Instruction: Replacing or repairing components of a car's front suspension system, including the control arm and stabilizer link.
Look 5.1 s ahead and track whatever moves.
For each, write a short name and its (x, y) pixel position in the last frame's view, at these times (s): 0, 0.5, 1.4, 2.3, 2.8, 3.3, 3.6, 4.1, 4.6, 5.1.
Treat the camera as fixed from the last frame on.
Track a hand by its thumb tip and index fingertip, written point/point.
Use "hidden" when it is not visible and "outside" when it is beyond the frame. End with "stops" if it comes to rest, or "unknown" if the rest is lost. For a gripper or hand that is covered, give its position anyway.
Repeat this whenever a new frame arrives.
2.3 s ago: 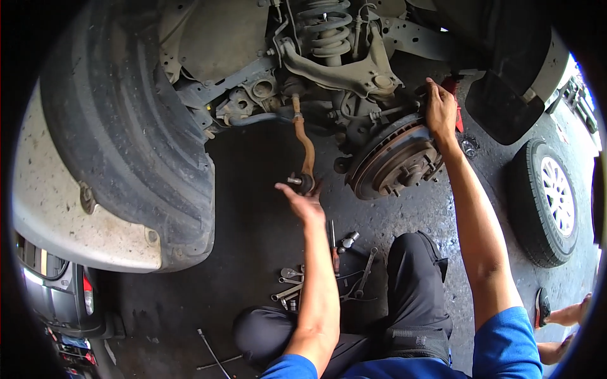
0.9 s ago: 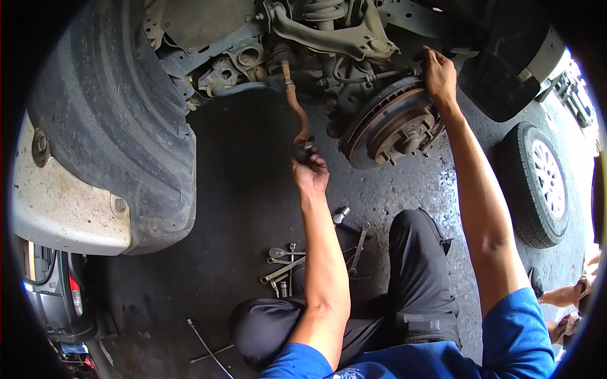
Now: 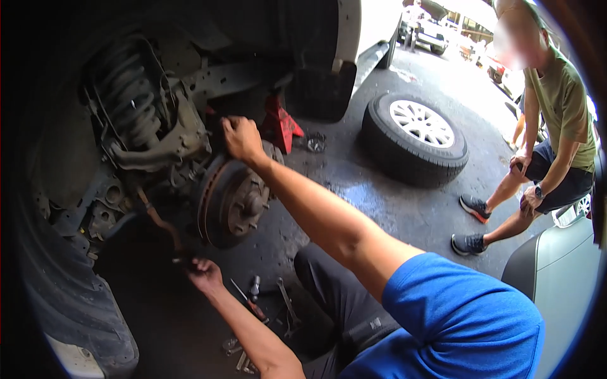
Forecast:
left hand: (177, 267)/(181, 261) (191, 250)/(180, 252) (171, 269)/(170, 263) (184, 259)/(181, 255) (184, 258)/(178, 256) (178, 260)/(180, 254) (185, 258)/(181, 257) (176, 254)/(178, 253) (198, 244)/(202, 238) (187, 252)/(184, 247)
right hand: (224, 118)/(225, 126) (234, 119)/(235, 121) (205, 130)/(207, 132) (224, 117)/(227, 125) (224, 121)/(225, 128) (222, 126)/(223, 131) (226, 118)/(229, 119) (230, 112)/(241, 100) (252, 115)/(241, 104) (236, 127)/(246, 135)

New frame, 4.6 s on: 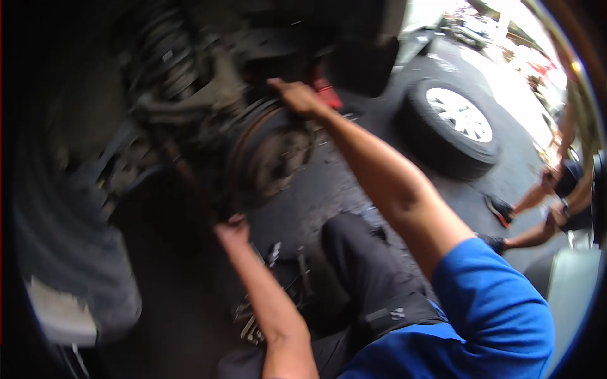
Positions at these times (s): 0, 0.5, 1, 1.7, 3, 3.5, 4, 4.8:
rusty curved outer tie rod end: (200, 191) (208, 185) (194, 187) (187, 195) (191, 192) (176, 203) (164, 204) (193, 192)
left hand: (223, 201)/(228, 196) (210, 208)/(208, 203) (208, 204)/(209, 200) (189, 222)/(194, 215) (185, 214)/(175, 215) (190, 215)/(183, 214) (177, 230)/(186, 217) (210, 207)/(187, 207)
right hand: (299, 73)/(287, 61) (280, 82)/(289, 94) (283, 91)/(276, 85) (280, 95)/(276, 91) (275, 91)/(274, 96) (267, 90)/(268, 97) (259, 93)/(256, 91) (263, 74)/(264, 87)

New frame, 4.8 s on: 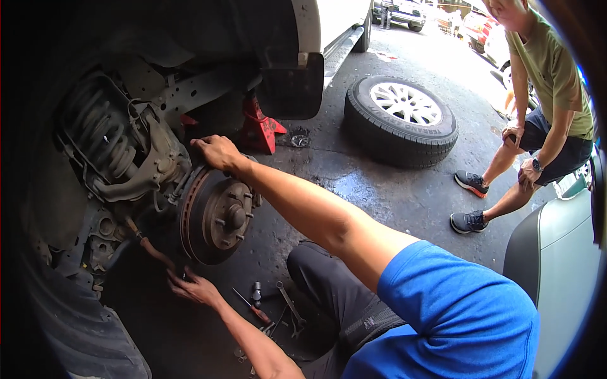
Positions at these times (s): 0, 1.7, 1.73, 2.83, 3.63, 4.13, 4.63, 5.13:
left hand: (183, 269)/(164, 273) (177, 284)/(174, 280) (175, 283)/(173, 280) (175, 279)/(184, 268) (184, 275)/(188, 268) (180, 278)/(186, 272) (162, 243)/(157, 256) (156, 240)/(163, 248)
right hand: (191, 137)/(198, 146) (215, 136)/(217, 136) (213, 137)/(215, 137) (215, 135)/(217, 136) (223, 136)/(220, 135) (217, 135)/(217, 134) (210, 142)/(214, 140) (212, 150)/(214, 152)

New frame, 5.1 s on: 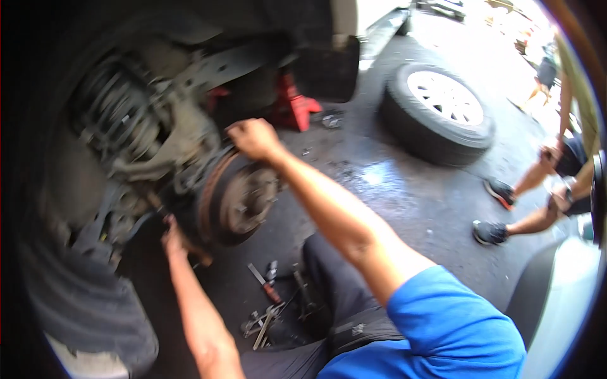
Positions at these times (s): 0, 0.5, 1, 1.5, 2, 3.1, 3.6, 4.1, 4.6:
rusty curved outer tie rod end: (185, 242) (179, 244) (186, 240) (184, 243) (187, 244) (149, 264) (179, 246) (168, 241) (165, 251)
left hand: (167, 216)/(173, 223) (165, 217)/(164, 226) (159, 213)/(173, 220) (162, 216)/(166, 219) (155, 216)/(170, 217) (152, 229)/(158, 224) (153, 218)/(160, 221) (152, 220)/(160, 213) (142, 223)/(153, 219)
right hand: (228, 130)/(230, 131) (224, 120)/(228, 124) (229, 120)/(233, 120) (225, 122)/(230, 121) (226, 122)/(231, 120) (214, 131)/(217, 133) (220, 131)/(223, 132) (221, 130)/(222, 133) (212, 131)/(215, 134)

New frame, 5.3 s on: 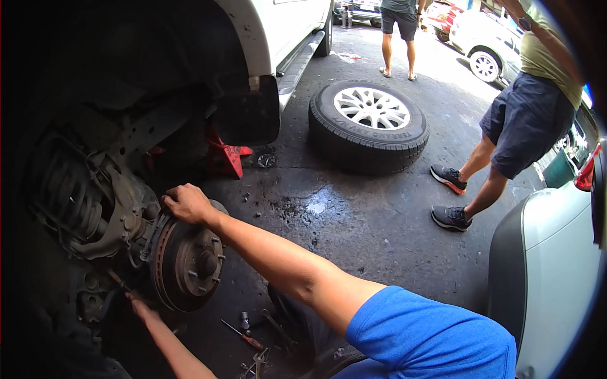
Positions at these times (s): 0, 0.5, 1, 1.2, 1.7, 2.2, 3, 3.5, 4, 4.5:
rusty curved outer tie rod end: (152, 309) (151, 318) (154, 306) (143, 310) (155, 310) (182, 327) (222, 315) (225, 257) stops
left hand: (121, 296)/(128, 292) (118, 301)/(126, 294) (124, 293)/(134, 286) (122, 301)/(131, 298) (131, 293)/(136, 282) (186, 315)/(196, 319) (265, 303)/(257, 306) (287, 247)/(280, 237) (155, 331)/(158, 328) (115, 272)/(125, 278)
right hand: (159, 201)/(162, 204) (153, 203)/(155, 204) (163, 196)/(166, 195) (157, 198)/(159, 195) (164, 193)/(167, 192) (178, 180)/(176, 176) (163, 189)/(168, 183) (161, 190)/(167, 188) (165, 190)/(167, 185) (174, 182)/(176, 179)

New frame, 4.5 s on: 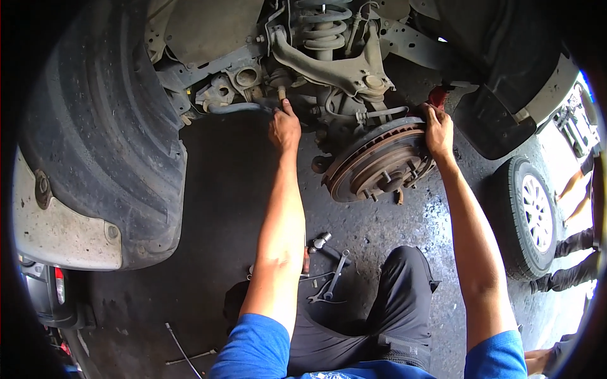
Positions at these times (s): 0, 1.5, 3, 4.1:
left hand: (286, 99)/(282, 112) (276, 102)/(276, 101) (278, 102)/(276, 100) (260, 84)/(258, 80)
right hand: (426, 106)/(423, 105) (426, 105)/(423, 104) (428, 105)/(423, 104) (418, 105)/(411, 110)

